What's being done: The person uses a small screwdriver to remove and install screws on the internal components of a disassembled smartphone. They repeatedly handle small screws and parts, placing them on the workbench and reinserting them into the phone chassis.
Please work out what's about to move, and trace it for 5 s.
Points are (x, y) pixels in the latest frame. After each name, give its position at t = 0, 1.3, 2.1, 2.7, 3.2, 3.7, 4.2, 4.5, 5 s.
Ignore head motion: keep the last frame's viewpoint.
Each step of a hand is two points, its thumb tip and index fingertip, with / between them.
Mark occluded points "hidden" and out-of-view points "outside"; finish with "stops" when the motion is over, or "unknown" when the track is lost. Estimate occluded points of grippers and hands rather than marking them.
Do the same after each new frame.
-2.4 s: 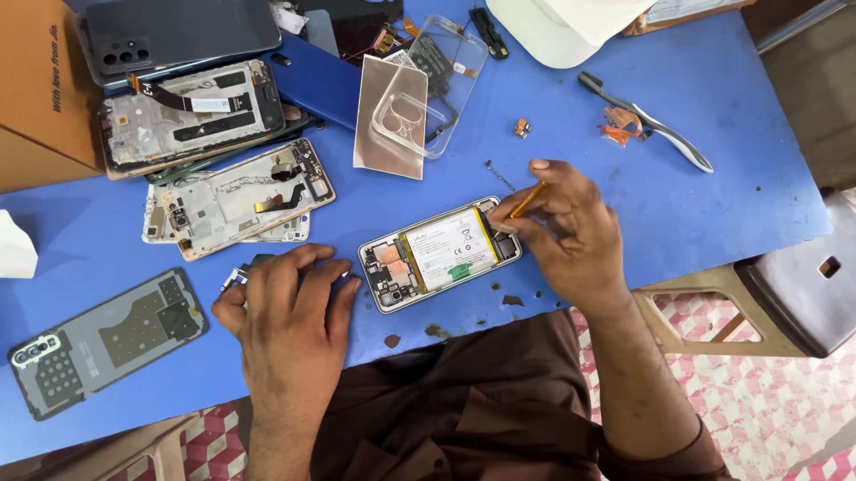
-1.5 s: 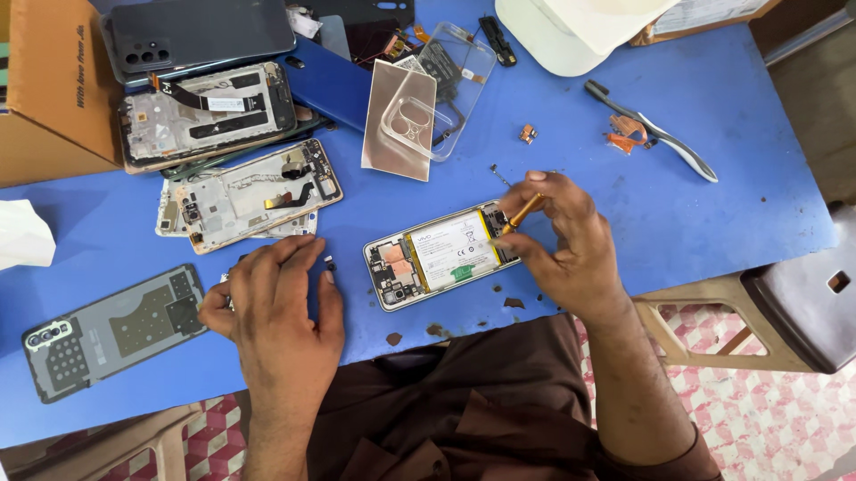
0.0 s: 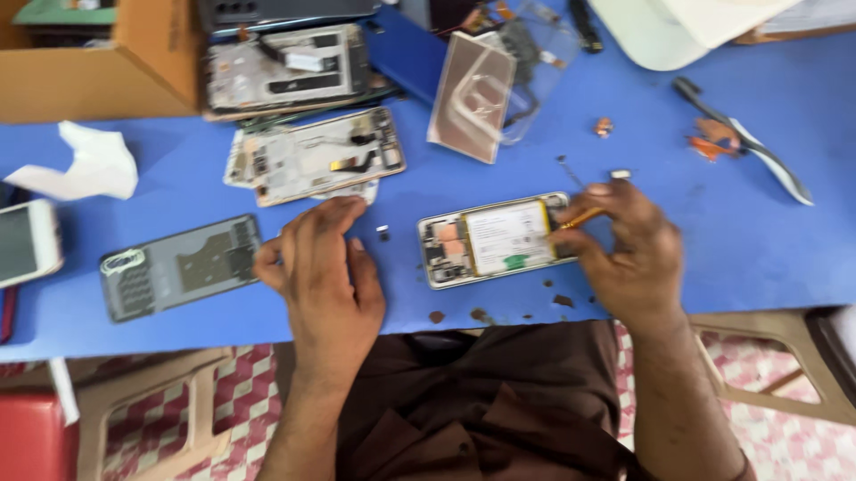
orange precision screwdriver: (578, 220) (615, 211) (608, 207) (612, 203) (617, 205) (615, 207) (720, 187) (727, 189) (757, 198)
opened smartphone with white battery: (498, 240) (498, 240) (498, 240) (498, 240) (498, 240) (498, 240) (498, 240) (519, 243) (525, 244)
left hand: (355, 250)/(359, 208) (430, 366)/(440, 343) (491, 300)/(464, 202) (486, 293)/(466, 204) (486, 294)/(466, 206) (485, 295)/(464, 209) (488, 294)/(468, 206) (486, 297)/(470, 203) (492, 296)/(474, 201)
right hand: (560, 229)/(592, 181) (584, 222)/(648, 172) (585, 216)/(642, 159) (591, 221)/(634, 173) (586, 223)/(642, 167) (595, 218)/(638, 172) (701, 184)/(795, 156) (719, 179)/(804, 161) (752, 180)/(846, 173)

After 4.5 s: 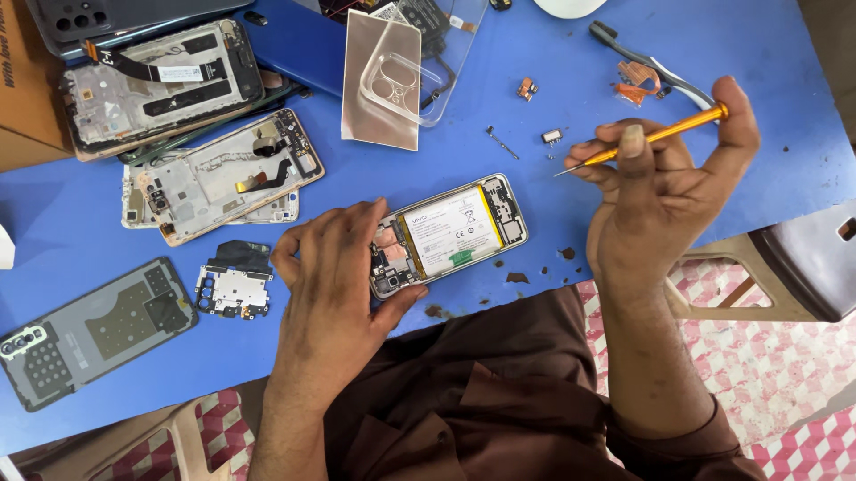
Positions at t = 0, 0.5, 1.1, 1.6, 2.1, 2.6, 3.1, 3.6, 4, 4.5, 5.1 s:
orange precision screwdriver: (645, 140) (676, 144) (686, 155) (643, 153) (614, 163) (608, 151) (656, 147) (610, 160) (682, 119) (622, 112) (609, 119)
left hand: (423, 299)/(381, 206) (429, 296)/(383, 205) (439, 297)/(389, 210) (432, 300)/(375, 214) (417, 308)/(331, 224) (205, 288)/(222, 279) (225, 291)/(239, 288) (346, 275)/(339, 260) (377, 270)/(350, 237) (374, 261)/(345, 229) (375, 263)/(343, 230)
right hand: (634, 132)/(716, 97) (667, 128)/(757, 103) (685, 137)/(761, 115) (627, 144)/(693, 107) (597, 154)/(651, 115) (594, 146)/(648, 103) (666, 133)/(704, 102) (601, 152)/(658, 112) (658, 122)/(750, 82) (609, 101)/(668, 66) (590, 105)/(647, 71)

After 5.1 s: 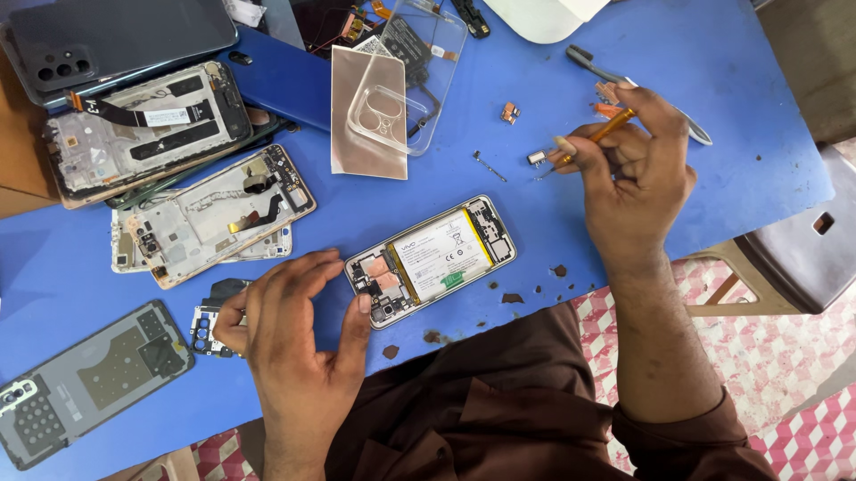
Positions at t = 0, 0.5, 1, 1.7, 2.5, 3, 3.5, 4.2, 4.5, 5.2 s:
orange precision screwdriver: (588, 142) (609, 149) (614, 160) (633, 156) (642, 154) (648, 155) stops
left hand: (368, 297)/(335, 265) (376, 290)/(349, 268) (536, 194)/(540, 182) (551, 198)/(545, 188) (540, 182)/(547, 169) (555, 197)/(550, 172) (561, 196)/(554, 188) (565, 196)/(554, 194) stops
right hand: (569, 129)/(621, 96) (595, 135)/(664, 105) (590, 151)/(662, 115) (610, 148)/(688, 111) (616, 142)/(700, 112) (633, 145)/(711, 114) (636, 140)/(716, 107) (640, 142)/(717, 110) stops

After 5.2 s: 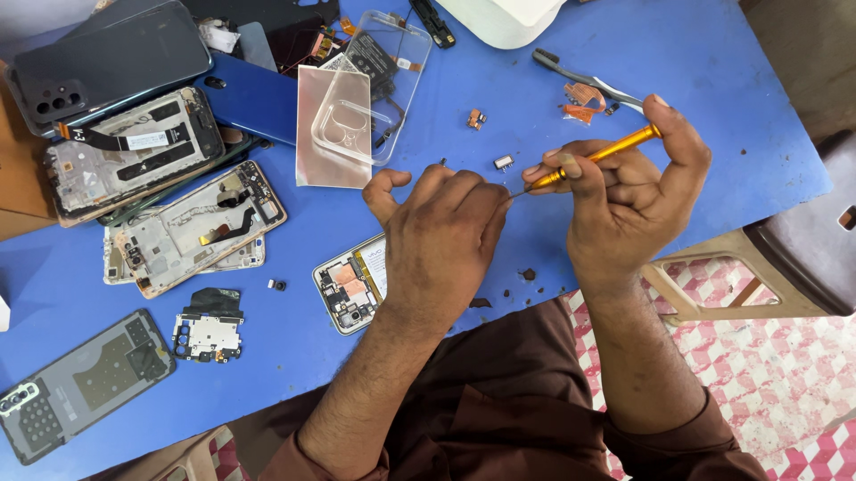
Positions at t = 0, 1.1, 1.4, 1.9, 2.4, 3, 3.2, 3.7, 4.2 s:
orange precision screwdriver: (588, 159) (571, 169) (538, 182) (465, 206) (472, 198) (465, 201) (461, 203) (452, 205) (444, 217)
left hand: (511, 205)/(501, 206) (505, 229)/(469, 170) (368, 296)/(314, 252) (366, 356)/(301, 270) (360, 348)/(304, 268) stops
right hand: (577, 153)/(648, 116) (560, 156)/(627, 127) (528, 176)/(583, 139) (455, 209)/(488, 153) (464, 194)/(500, 150) (455, 197)/(487, 160) (452, 199)/(483, 163) (442, 204)/(464, 158) (433, 218)/(447, 179)

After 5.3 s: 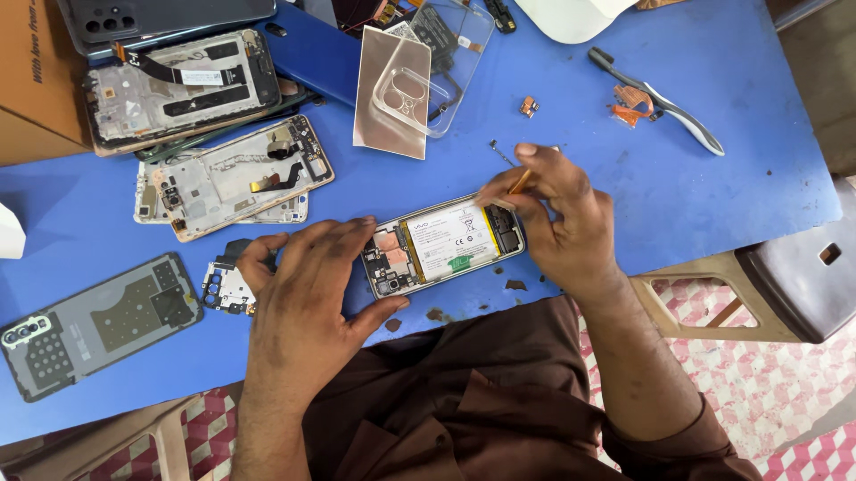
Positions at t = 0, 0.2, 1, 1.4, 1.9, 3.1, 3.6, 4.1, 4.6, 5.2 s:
orange precision screwdriver: (519, 183) (530, 179) (526, 179) (529, 176) (530, 176) (525, 178) (526, 175) (523, 176) (511, 178) (531, 167)
right hand: (503, 186)/(522, 140) (501, 190)/(542, 135) (497, 194)/(538, 136) (499, 188)/(543, 132) (509, 192)/(547, 131) (516, 186)/(527, 150) (501, 193)/(536, 132) (503, 202)/(512, 143) (495, 188)/(504, 140) (519, 175)/(536, 125)

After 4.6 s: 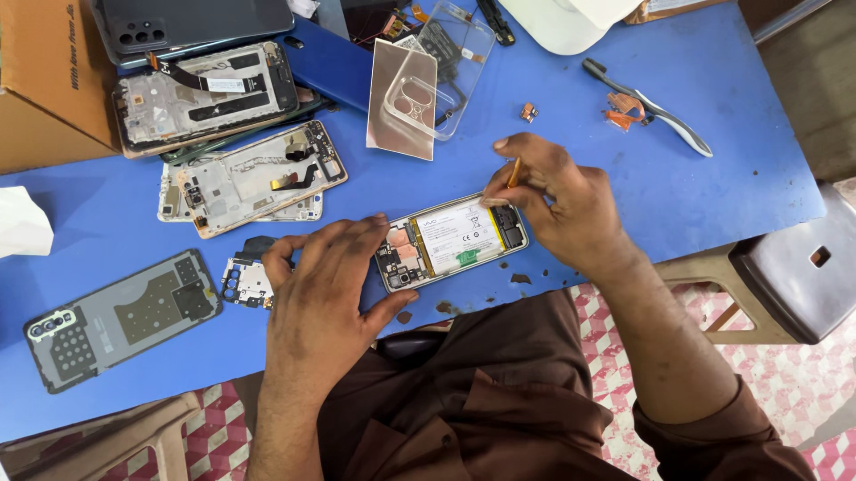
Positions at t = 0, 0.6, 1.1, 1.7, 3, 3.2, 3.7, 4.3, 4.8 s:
orange precision screwdriver: (514, 176) (532, 167) (526, 178) (526, 177) (531, 163) (532, 162) (644, 140) (616, 131) (616, 134)
right hand: (498, 187)/(507, 141) (521, 175)/(535, 128) (524, 184)/(521, 142) (516, 188)/(526, 140) (523, 177)/(528, 126) (526, 172)/(537, 124) (626, 145)/(700, 92) (594, 136)/(650, 87) (596, 137)/(655, 88)

